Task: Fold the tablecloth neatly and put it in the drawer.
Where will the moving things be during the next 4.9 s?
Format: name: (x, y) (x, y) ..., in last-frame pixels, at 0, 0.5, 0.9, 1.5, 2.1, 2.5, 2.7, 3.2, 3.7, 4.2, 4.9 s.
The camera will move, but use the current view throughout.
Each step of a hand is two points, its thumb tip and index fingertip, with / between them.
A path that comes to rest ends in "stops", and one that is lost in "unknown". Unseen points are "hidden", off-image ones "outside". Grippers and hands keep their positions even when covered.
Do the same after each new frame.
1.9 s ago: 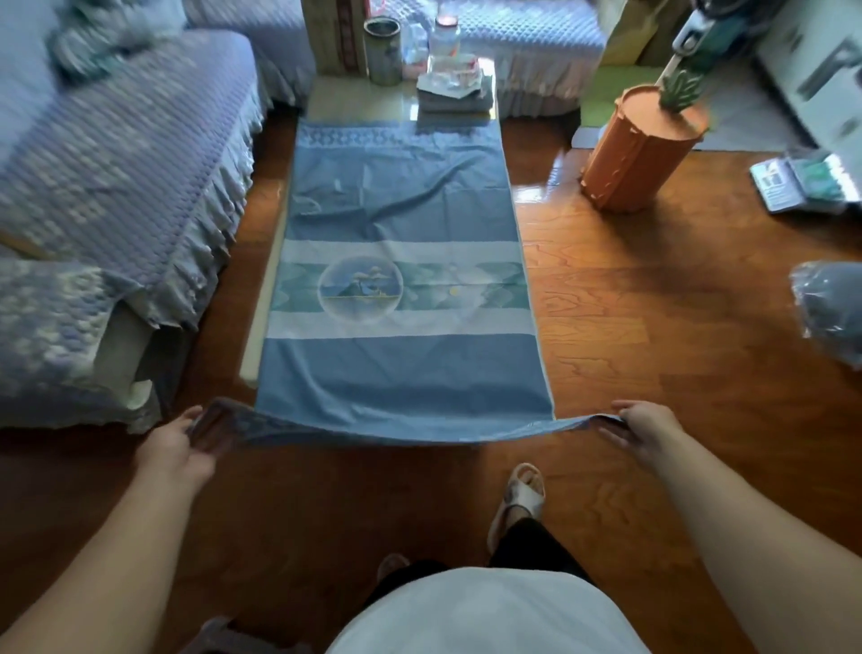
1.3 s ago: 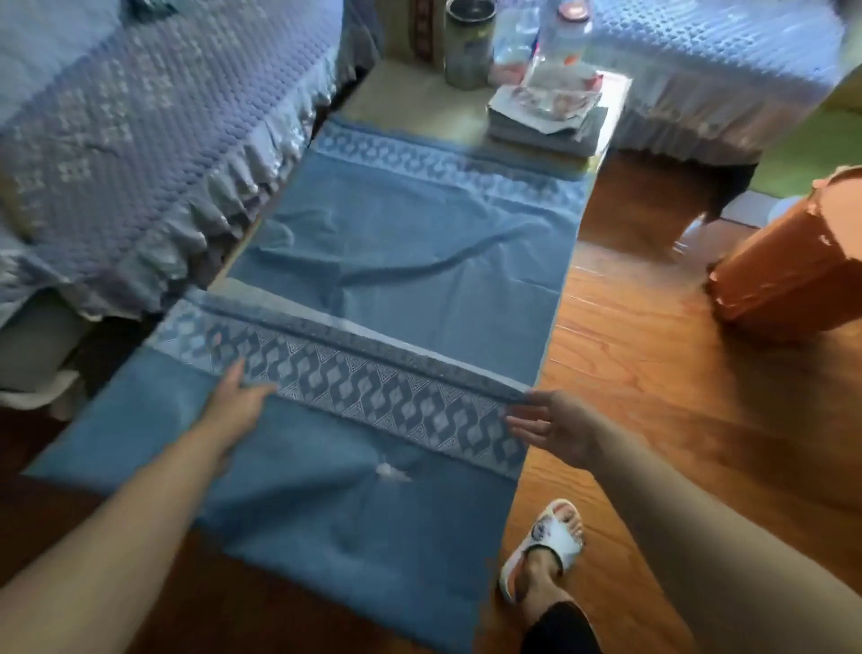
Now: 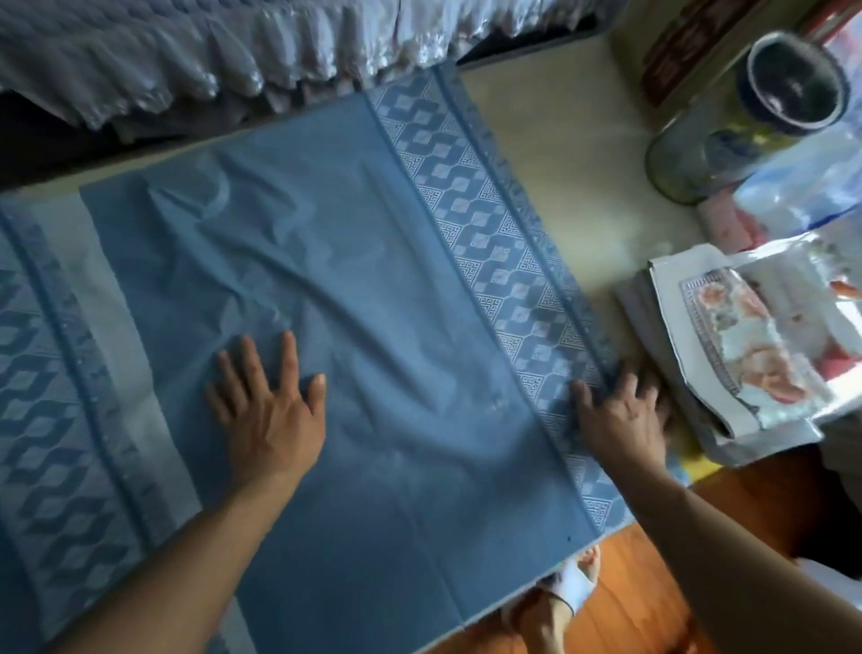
blue patterned tablecloth: (317, 351) (347, 403) (332, 455) (291, 404) (383, 408) (384, 408) (374, 414) (391, 422) (389, 422) (389, 421) (395, 426)
left hand: (316, 384)/(284, 346) (572, 560)/(540, 516) (612, 535)/(589, 488) (521, 530)/(522, 528) (616, 517)/(628, 517) (596, 512)/(612, 508) (605, 499)/(617, 504) (610, 505)/(601, 492) (653, 501)/(677, 475) (631, 495)/(629, 479) (629, 503)/(635, 503)
right hand: (578, 384)/(625, 372) (628, 406)/(635, 408) (630, 430)/(603, 429) (553, 275)/(558, 277) (531, 199)/(526, 197) (511, 213)/(513, 210) (517, 220)/(524, 215) (551, 276)/(551, 278) (562, 295)/(571, 289) (562, 291)/(561, 283) (587, 346)/(573, 348)

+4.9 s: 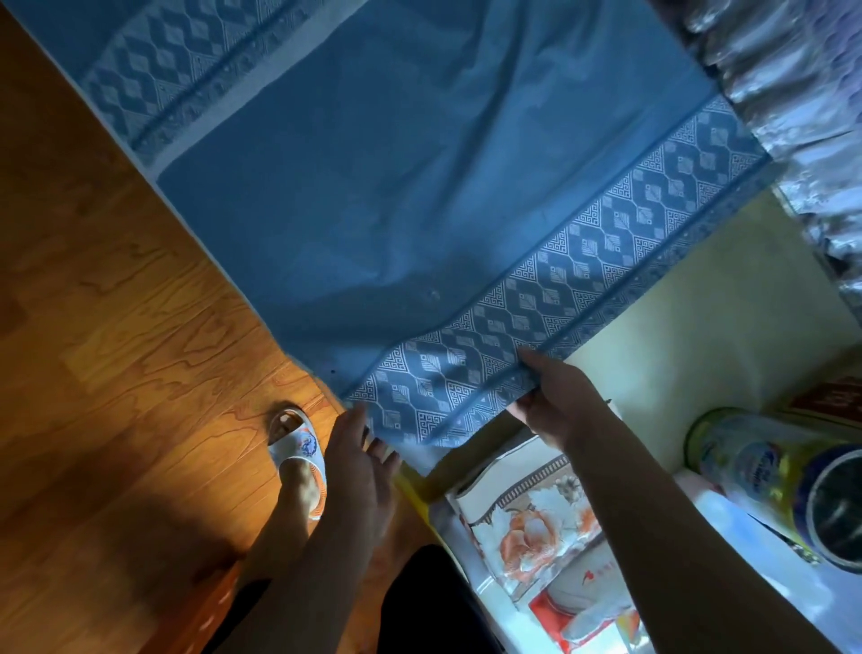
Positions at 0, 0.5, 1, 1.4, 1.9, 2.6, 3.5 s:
blue patterned tablecloth: (397, 182) (393, 198) (399, 205) (404, 205) (409, 217) (397, 167) (323, 81)
left hand: (377, 407)/(378, 412) (389, 440)/(400, 456) (405, 478)/(410, 496) (407, 478)/(412, 487) (407, 473)/(409, 481) (387, 361)/(386, 340) (248, 139)/(256, 87)
right hand: (509, 357)/(504, 350) (543, 326)/(545, 332) (589, 299)/(594, 304) (609, 276)/(613, 286) (623, 300)/(626, 308) (446, 313)/(466, 273) (380, 190)/(425, 181)

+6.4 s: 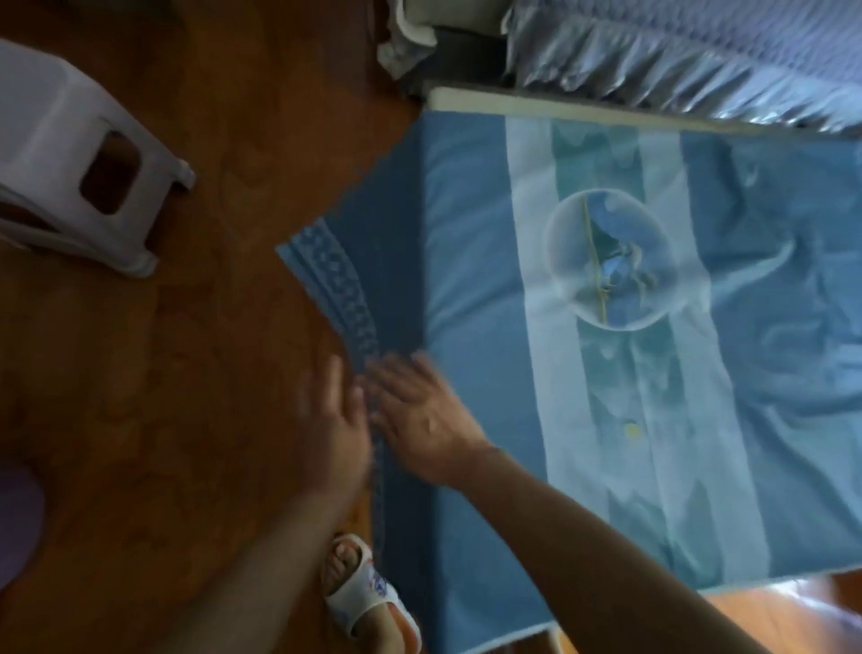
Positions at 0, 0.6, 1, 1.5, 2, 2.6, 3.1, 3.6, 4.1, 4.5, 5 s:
blue patterned tablecloth: (613, 364) (663, 343) (743, 302) (729, 253) (748, 240) (766, 240) (790, 279) (799, 318) (799, 359) outside outside
left hand: (327, 383)/(307, 367) (720, 326)/(708, 288) (704, 214)/(672, 218) (717, 135)/(714, 146) (700, 124)/(692, 139) (750, 193)/(720, 164) (747, 193)/(718, 165) outside/(839, 448) (849, 597)/(836, 534) outside/(851, 527) outside
right hand: (373, 413)/(368, 377) (786, 330)/(801, 299) outside outside outside (814, 175)/(812, 149) (855, 273)/(849, 245) outside outside outside outside

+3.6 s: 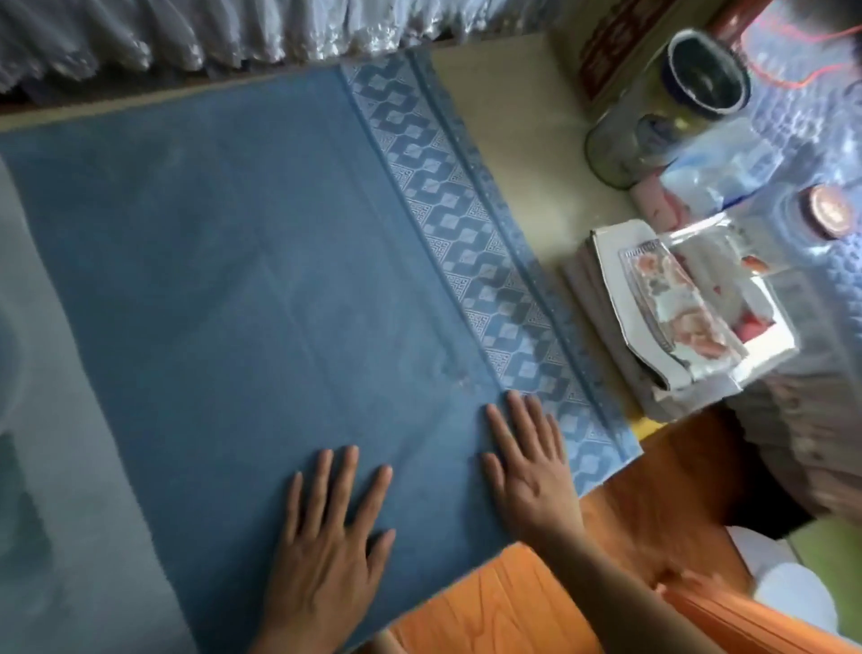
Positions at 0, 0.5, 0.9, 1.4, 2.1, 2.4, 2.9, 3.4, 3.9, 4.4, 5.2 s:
blue patterned tablecloth: (269, 337) (241, 408) (247, 450) outside outside outside (102, 501) hidden hidden hidden hidden
left hand: (382, 536)/(371, 476) outside/(374, 594) (436, 647)/(385, 580) (517, 488)/(479, 447) (105, 591)/(136, 616) (311, 556)/(301, 542) (609, 493)/(631, 530) outside unknown
right hand: (489, 448)/(499, 404) (602, 447)/(605, 468) (654, 441)/(654, 443) (552, 575)/(513, 551) (200, 361)/(220, 347) (137, 298)/(217, 247) (496, 72)/(489, 50) outside outside outside outside

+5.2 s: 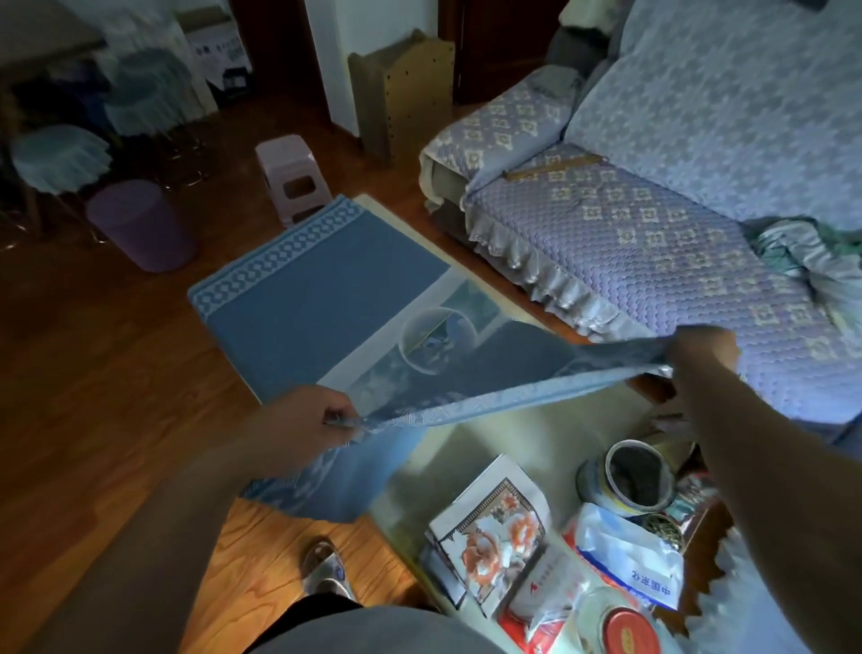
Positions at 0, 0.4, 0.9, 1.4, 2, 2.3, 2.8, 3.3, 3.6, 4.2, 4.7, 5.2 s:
blue patterned tablecloth: (397, 351) (467, 369) (378, 355) (324, 293) (325, 288) (314, 296) (295, 308) (277, 303) (279, 302) stops
left hand: (363, 432)/(352, 439) (516, 515)/(472, 518) (319, 388)/(289, 401) (232, 300)/(217, 307) (220, 305)/(213, 311) (213, 300)/(208, 307) (204, 300)/(204, 305) (198, 299)/(199, 304) (198, 303)/(201, 306) (200, 307)/(203, 311) (197, 302)/(194, 305) (201, 304)/(202, 313)
right hand: (683, 340)/(678, 345) (821, 322)/(819, 305) (580, 223)/(599, 207) (381, 174)/(397, 177) (299, 315)/(312, 301) (269, 347)/(283, 331) (229, 386)/(230, 390) (230, 354)/(235, 362) (201, 336)/(192, 343) (242, 354)/(253, 360) (242, 354)/(249, 358) (230, 353)/(236, 355)

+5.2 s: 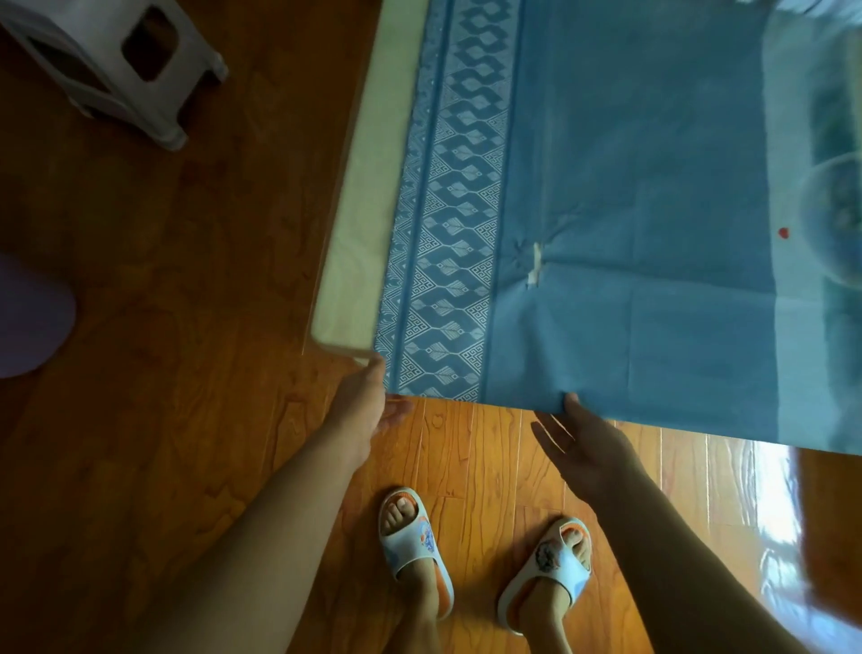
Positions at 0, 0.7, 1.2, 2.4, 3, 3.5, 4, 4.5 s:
blue patterned tablecloth: (626, 229) (657, 180) (601, 128) (549, 67) (578, 79) (605, 113) (684, 137) (726, 161)
left hand: (384, 358)/(400, 371) (428, 259)/(414, 262) (466, 111)/(451, 119) (448, 65)/(446, 56) outside (551, 24)/(538, 2) (758, 59)/(740, 45) (825, 76)/(811, 60)
right hand: (560, 398)/(556, 392) (600, 240)/(593, 250) (571, 59)/(564, 24) outside (537, 3)/outside (596, 11)/outside (770, 47)/(786, 24) (832, 111)/(845, 86)

